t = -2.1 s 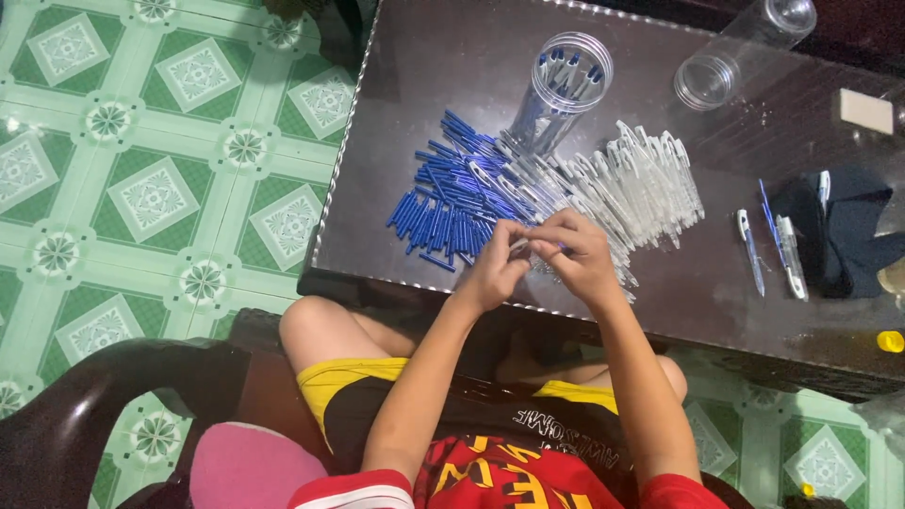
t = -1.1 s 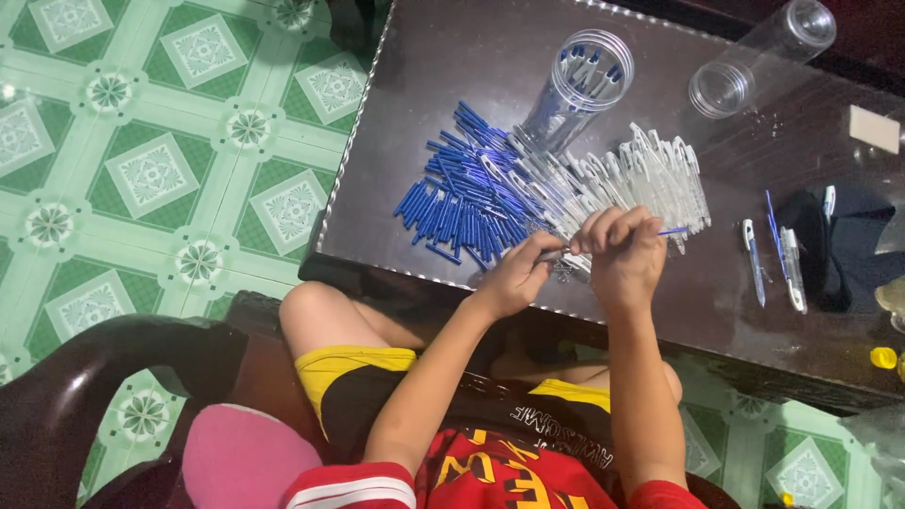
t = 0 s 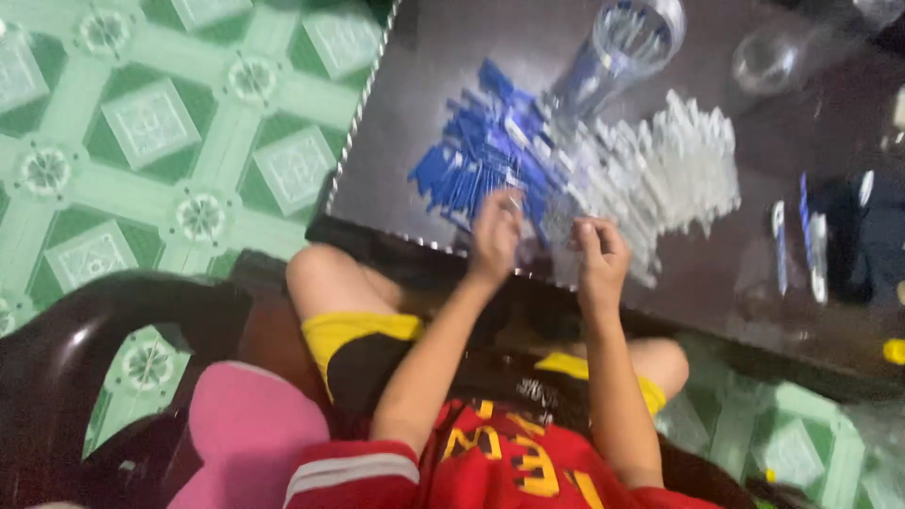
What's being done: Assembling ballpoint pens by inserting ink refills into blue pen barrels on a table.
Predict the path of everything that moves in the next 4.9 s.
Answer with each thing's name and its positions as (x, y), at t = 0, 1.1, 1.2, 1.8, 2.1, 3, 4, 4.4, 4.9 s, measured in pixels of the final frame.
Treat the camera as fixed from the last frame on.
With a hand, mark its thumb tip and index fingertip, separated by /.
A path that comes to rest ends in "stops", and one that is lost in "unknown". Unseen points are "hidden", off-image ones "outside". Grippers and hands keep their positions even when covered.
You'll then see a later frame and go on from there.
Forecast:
clear pen barrel with white clip: (509, 209) (448, 185) (454, 183) (436, 190) (464, 201) (485, 211) (463, 234) (485, 271) (497, 278)
thin blue ink refill: hidden hidden hidden hidden hidden (520, 180) (463, 239) (482, 279) (493, 286)
left hand: (508, 215)/(526, 197) (449, 193)/(452, 171) (455, 193)/(461, 173) (436, 200)/(442, 179) (463, 206)/(474, 188) (488, 213)/(501, 197) (460, 189)/(464, 169) (501, 232)/(512, 220) (519, 239)/(523, 238)
right hand: (585, 221)/(577, 223) (668, 255)/(669, 251) (617, 238)/(619, 230) (517, 160)/(523, 158) (509, 171)/(512, 167) (495, 209)/(499, 200) (526, 232)/(531, 222) (541, 224)/(530, 213) (510, 224)/(516, 236)

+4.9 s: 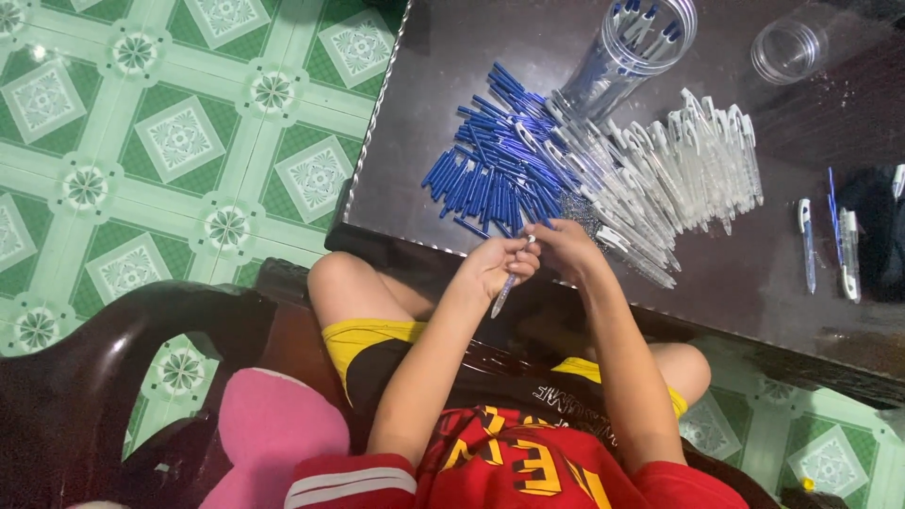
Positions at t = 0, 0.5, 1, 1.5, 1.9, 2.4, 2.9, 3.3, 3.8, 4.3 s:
clear pen barrel with white clip: (511, 279) (508, 287) (536, 233) (535, 249) (535, 258) (534, 260) (534, 263) (534, 265) (549, 255) (552, 250)
thin blue ink refill: (506, 287) (505, 293) (553, 221) (563, 229) (572, 236) (588, 233) (596, 230) (603, 225) (620, 224) (628, 220)
short blue plastic tube: (547, 225) (555, 229) (589, 227) (569, 237) (606, 203) (617, 209) (628, 207) (640, 204) (661, 203) (668, 204)
left hand: (532, 240)/(536, 239) (536, 246)/(537, 243) (543, 226)/(552, 230) (556, 239)/(567, 244) (561, 238)/(568, 242) (584, 232)/(590, 240) (595, 231)/(600, 237) (597, 226)/(601, 234) (610, 225)/(614, 229) (618, 231)/(619, 224)
right hand: (522, 225)/(528, 236) (534, 224)/(536, 234) (593, 210)/(574, 209) (576, 245)/(558, 228) (601, 211)/(618, 170) (619, 212)/(637, 180) (630, 208)/(652, 182) (637, 204)/(664, 182) (652, 201)/(687, 185) (664, 198)/(711, 181)

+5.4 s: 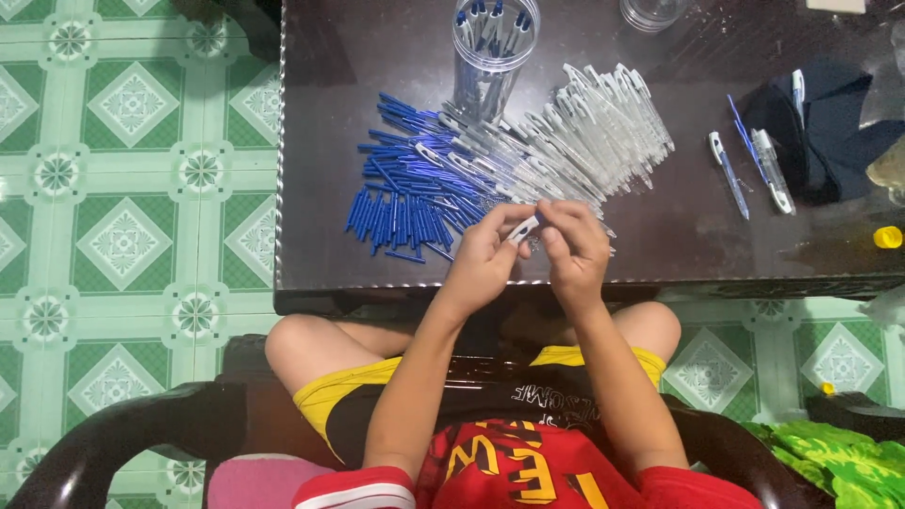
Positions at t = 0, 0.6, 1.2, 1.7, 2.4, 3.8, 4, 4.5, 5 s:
clear pen barrel with white clip: (515, 238) (517, 182) outside hidden hidden hidden hidden hidden hidden
short blue plastic tube: (540, 219) (533, 158) outside hidden hidden hidden hidden hidden hidden
clear pen barrel with white clip: hidden hidden hidden hidden hidden (373, 199) (416, 203) (459, 227) (372, 242)
thin blue ink refill: hidden hidden hidden hidden hidden (430, 110) (470, 133) (524, 161) (584, 186)
left hand: (516, 243)/(540, 209) (522, 190)/(532, 149) (454, 148)/(437, 116) (438, 219)/(423, 215) (436, 210)/(425, 206) (378, 208)/(379, 192) (420, 213)/(414, 182) (466, 236)/(470, 202) (375, 247)/(375, 223)
right hand: (543, 225)/(537, 202) (512, 203)/(531, 154) outside (532, 30)/(540, 32) (534, 175)/(538, 172) (424, 107)/(425, 103) (459, 140)/(466, 135) (533, 159)/(535, 153) (558, 175)/(571, 183)

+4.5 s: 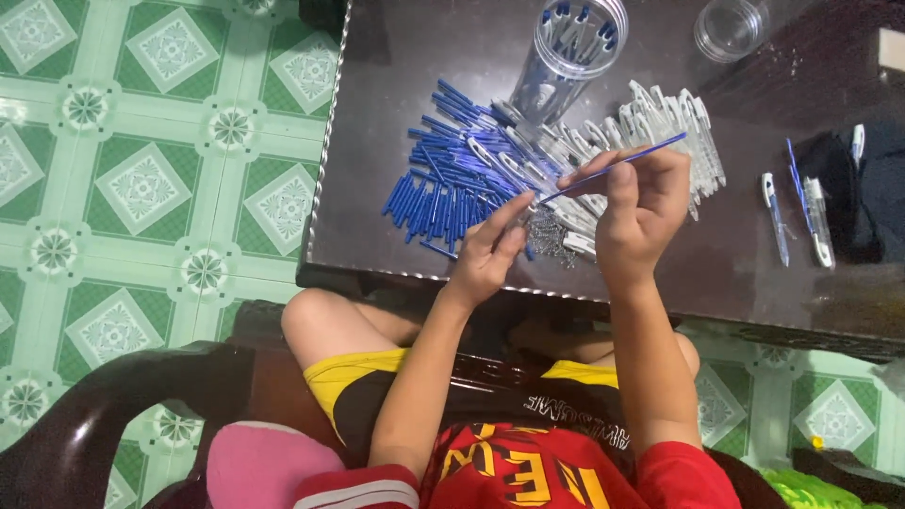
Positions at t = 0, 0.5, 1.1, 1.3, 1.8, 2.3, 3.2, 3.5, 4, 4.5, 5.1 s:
clear pen barrel with white clip: (515, 223) (418, 224) (468, 242) (522, 248) (515, 252) (522, 249) (559, 235) (560, 236) (570, 254) (514, 264) (449, 294)
thin blue ink refill: (614, 167) (654, 202) (556, 224) (565, 229) (576, 257) (605, 240) (633, 240) (628, 240) (662, 233) (575, 245) (512, 207)
left hand: (520, 233)/(531, 199) (420, 230)/(425, 205) (492, 253)/(480, 225) (533, 253)/(529, 246) (531, 257)/(537, 248) (541, 254)/(544, 242) (566, 242)/(566, 228) (567, 243)/(579, 224) (569, 257)/(593, 241) (544, 259)/(558, 251) (463, 250)/(478, 250)
right hand: (627, 166)/(624, 161) (628, 186)/(642, 196) (550, 226)/(551, 222) (558, 226)/(556, 218) (568, 259)/(567, 248) (575, 227)/(576, 222) (596, 220)/(597, 218) (595, 224)/(587, 218) (717, 196)/(663, 234) (608, 237)/(558, 210) (502, 173)/(486, 214)

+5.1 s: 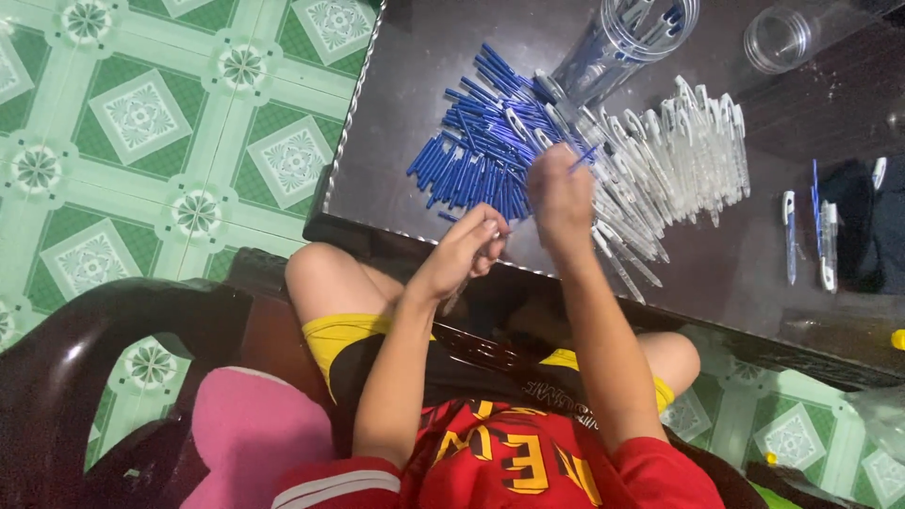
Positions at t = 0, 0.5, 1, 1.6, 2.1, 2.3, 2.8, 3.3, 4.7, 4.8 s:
clear pen barrel with white clip: (474, 266) (489, 260) (417, 221) (436, 254) (461, 245) (463, 242) (473, 229) (470, 227) (512, 267) (514, 267)
thin blue ink refill: (557, 185) (560, 192) (435, 206) (500, 222) (544, 225) (549, 224) (564, 228) (565, 236) (487, 264) (488, 267)
short blue plastic tube: hidden hidden (499, 226) (563, 207) (602, 218) (608, 217) (617, 233) (624, 241) hidden hidden
left hand: (496, 223)/(509, 226) (511, 238)/(525, 233) (426, 211)/(437, 215) (471, 230)/(484, 231) (507, 233)/(523, 235) (510, 231)/(525, 233) (523, 230)/(542, 232) (525, 234)/(540, 237) (570, 282)/(598, 247) (567, 285)/(596, 250)
right hand: (554, 148)/(528, 189) (551, 162)/(531, 208) (494, 235)/(507, 227) (551, 227)/(567, 201) (600, 237)/(595, 214) (607, 233)/(600, 220) (626, 235)/(619, 234) (630, 240)/(626, 247) (586, 260)/(594, 195) (591, 262)/(593, 194)

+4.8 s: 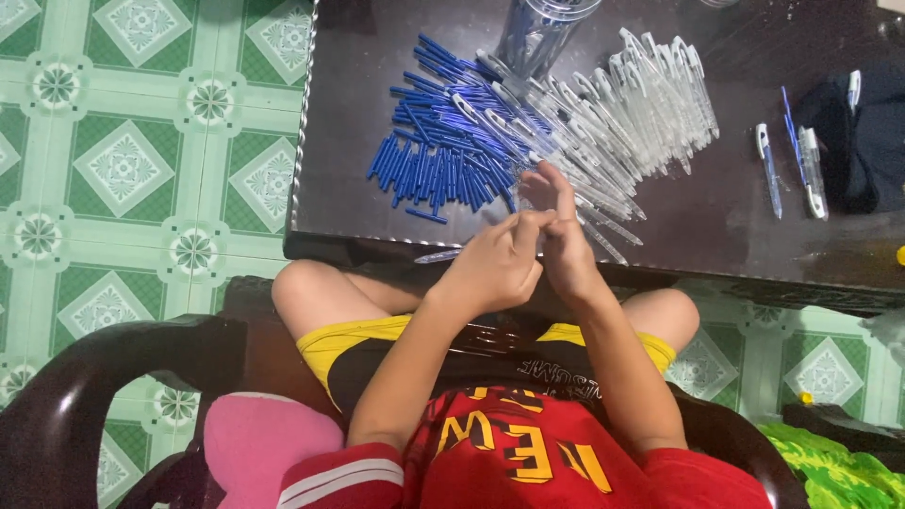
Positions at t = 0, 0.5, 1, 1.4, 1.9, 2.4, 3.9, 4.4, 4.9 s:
clear pen barrel with white clip: (471, 250) (515, 259) (529, 262) (531, 259) (533, 261) (542, 279) hidden hidden hidden
thin blue ink refill: (445, 254) (486, 260) (530, 266) (523, 264) (522, 266) (531, 282) hidden hidden hidden
short blue plastic tube: hidden (554, 247) (580, 246) (597, 245) (599, 251) hidden hidden hidden hidden
left hand: (526, 259)/(548, 219) (508, 267)/(533, 239) (517, 265)/(537, 233) (511, 266)/(522, 259) (509, 268)/(514, 262) (515, 288)/(521, 283) (449, 202)/(450, 187) (425, 209)/(422, 202) (439, 225)/(424, 216)
right hand: (544, 231)/(538, 163) (555, 251)/(557, 242) (591, 238)/(592, 240) (612, 243)/(610, 240) (603, 252)/(606, 246) (619, 268)/(609, 261) unknown

